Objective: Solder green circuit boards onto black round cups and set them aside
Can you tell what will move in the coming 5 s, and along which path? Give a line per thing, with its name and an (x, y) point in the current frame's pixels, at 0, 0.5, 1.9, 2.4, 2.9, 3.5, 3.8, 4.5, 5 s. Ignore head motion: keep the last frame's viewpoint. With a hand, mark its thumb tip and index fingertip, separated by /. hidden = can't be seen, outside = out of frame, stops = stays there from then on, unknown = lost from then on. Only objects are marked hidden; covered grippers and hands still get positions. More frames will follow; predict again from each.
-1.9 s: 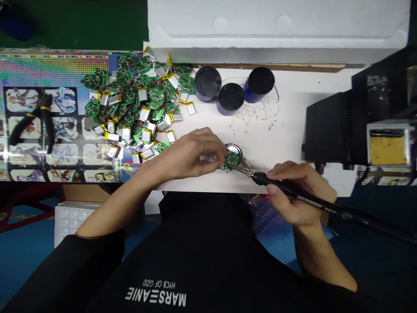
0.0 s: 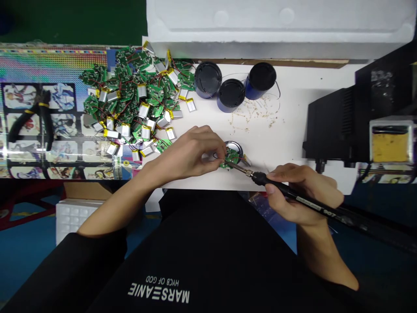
black soldering iron: (290, 192) hidden (259, 158) (270, 164) (308, 205) (289, 213) (286, 212) (287, 211) (314, 222)
green circuit board: (231, 158) (231, 159) (236, 157) (242, 160) (243, 158) stops
left hand: (222, 158)/(222, 162) (221, 158)/(222, 163) (229, 164)/(230, 162) (233, 162)/(230, 158) (236, 161)/(230, 159) stops

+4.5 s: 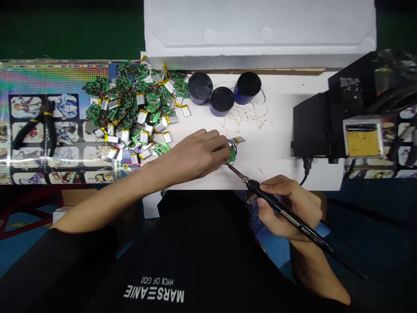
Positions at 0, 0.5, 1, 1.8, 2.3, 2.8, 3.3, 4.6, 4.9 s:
black soldering iron: (275, 204) (297, 212) (309, 173) (245, 108) (251, 129) (271, 154) (288, 133) (291, 158) (276, 155)
black round cup: (230, 150) (230, 150) (230, 147) outside outside stops
green circuit board: (231, 154) (231, 154) (230, 151) outside outside stops
black round cup: (222, 101) (222, 101) (222, 101) (222, 101) (222, 101) (222, 101) (222, 101) (223, 149) (222, 149)
green circuit board: outside outside outside outside outside (241, 26) (249, 116) (257, 147) (243, 151)
left hand: (228, 159)/(224, 157) (227, 158)/(224, 157) (225, 164)/(224, 159) (97, 45)/(75, 45) outside unknown
right hand: (258, 197)/(261, 191) (280, 204)/(287, 197) (296, 174)/(316, 162) (229, 122)/(224, 107) (237, 132)/(231, 122) (250, 162)/(249, 156) (236, 132)/(269, 114) (253, 161)/(273, 145) (241, 165)/(252, 150)

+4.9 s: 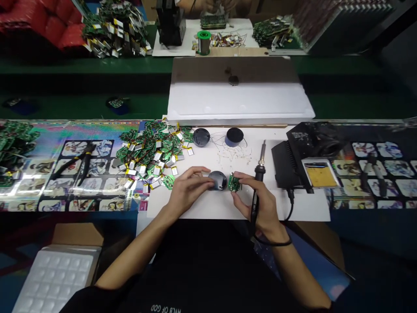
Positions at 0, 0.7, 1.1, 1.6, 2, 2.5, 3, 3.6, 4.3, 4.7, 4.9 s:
black soldering iron: (257, 185) (237, 176) (234, 175) (237, 177) (269, 188) (269, 184) (270, 186) (266, 188) (256, 191) (252, 192) (250, 192)
black round cup: (218, 181) (209, 178) stops
green circuit board: (234, 183) (212, 181) stops
left hand: (213, 184)/(216, 183) (209, 178)/(206, 179) (210, 180)/(209, 180) (206, 178)/(204, 181) (200, 176)/(198, 178) (201, 175)/(197, 177) (201, 175)/(198, 177) (205, 182)/(206, 185) stops
right hand: (234, 194)/(239, 181) (217, 184)/(219, 176) (211, 178)/(219, 170) (221, 183)/(224, 178) (268, 186)/(270, 180) (260, 176)/(264, 172) (260, 179)/(265, 174) (253, 186)/(256, 181) (241, 192)/(242, 188) (237, 192)/(238, 188) (237, 191)/(237, 188)

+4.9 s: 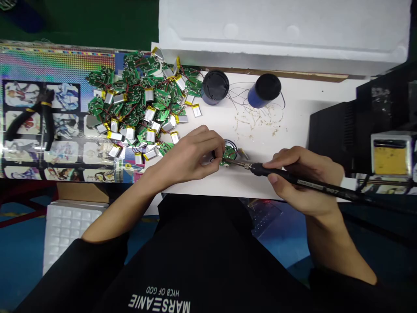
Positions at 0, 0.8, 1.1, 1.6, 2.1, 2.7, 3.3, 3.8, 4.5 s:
black soldering iron: (288, 177) (297, 181) (319, 177) (260, 159) (262, 155) (314, 197) (285, 208) stops
left hand: (217, 158)/(219, 163) (220, 157)/(219, 163) (220, 156)/(219, 163) (221, 158)/(220, 161) (225, 163)/(227, 159) stops
right hand: (264, 173)/(265, 169) (275, 177)/(278, 174) (302, 171)/(308, 163) (229, 168)/(236, 154) (237, 162)/(238, 150) (289, 191)/(298, 179) (261, 196)/(266, 190) (259, 195)/(262, 189) (260, 195)/(263, 192)

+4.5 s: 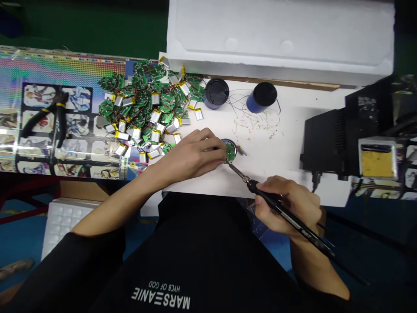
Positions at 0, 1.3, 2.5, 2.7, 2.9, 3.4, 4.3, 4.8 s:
black soldering iron: (276, 203) (309, 174) (286, 168) (286, 169) (290, 170) (316, 157) (332, 166) (324, 170)
black round cup: (228, 150) (230, 148) outside stops
green circuit board: (230, 153) (235, 150) outside stops
green circuit board: hidden outside outside outside outside (287, 130) (303, 143) (288, 150)
left hand: (225, 162)/(226, 162) (223, 162)/(218, 156) outside outside outside (291, 126)/(261, 133) (300, 147)/(278, 149) (269, 110)/(279, 75)
right hand: (256, 194)/(258, 190) (300, 165)/(306, 155) (273, 163)/(269, 159) (274, 164)/(269, 161) (276, 164)/(272, 159) (267, 146)/(309, 135) (274, 156)/(322, 151) (268, 163)/(308, 155)

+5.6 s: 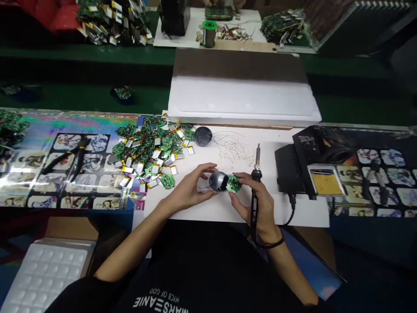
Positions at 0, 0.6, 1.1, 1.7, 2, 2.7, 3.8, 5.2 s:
black soldering iron: (255, 191) (237, 190) (239, 190) (249, 186) (246, 184) (242, 184) (246, 186) (280, 185)
green circuit board: (233, 183) (219, 185) stops
left hand: (218, 195)/(217, 166) (208, 176)/(204, 174) (217, 178)/(216, 174) (208, 172)/(202, 165) (215, 174)/(212, 175) (219, 180)/(217, 182) (221, 185)/(221, 185) (214, 186)/(216, 190)
right hand: (232, 193)/(239, 180) (223, 193)/(220, 182) (223, 192)/(221, 183) (229, 190)/(230, 178) (228, 183)/(228, 176) (224, 183)/(226, 177) (226, 185)/(228, 178) (272, 178)/(273, 175)

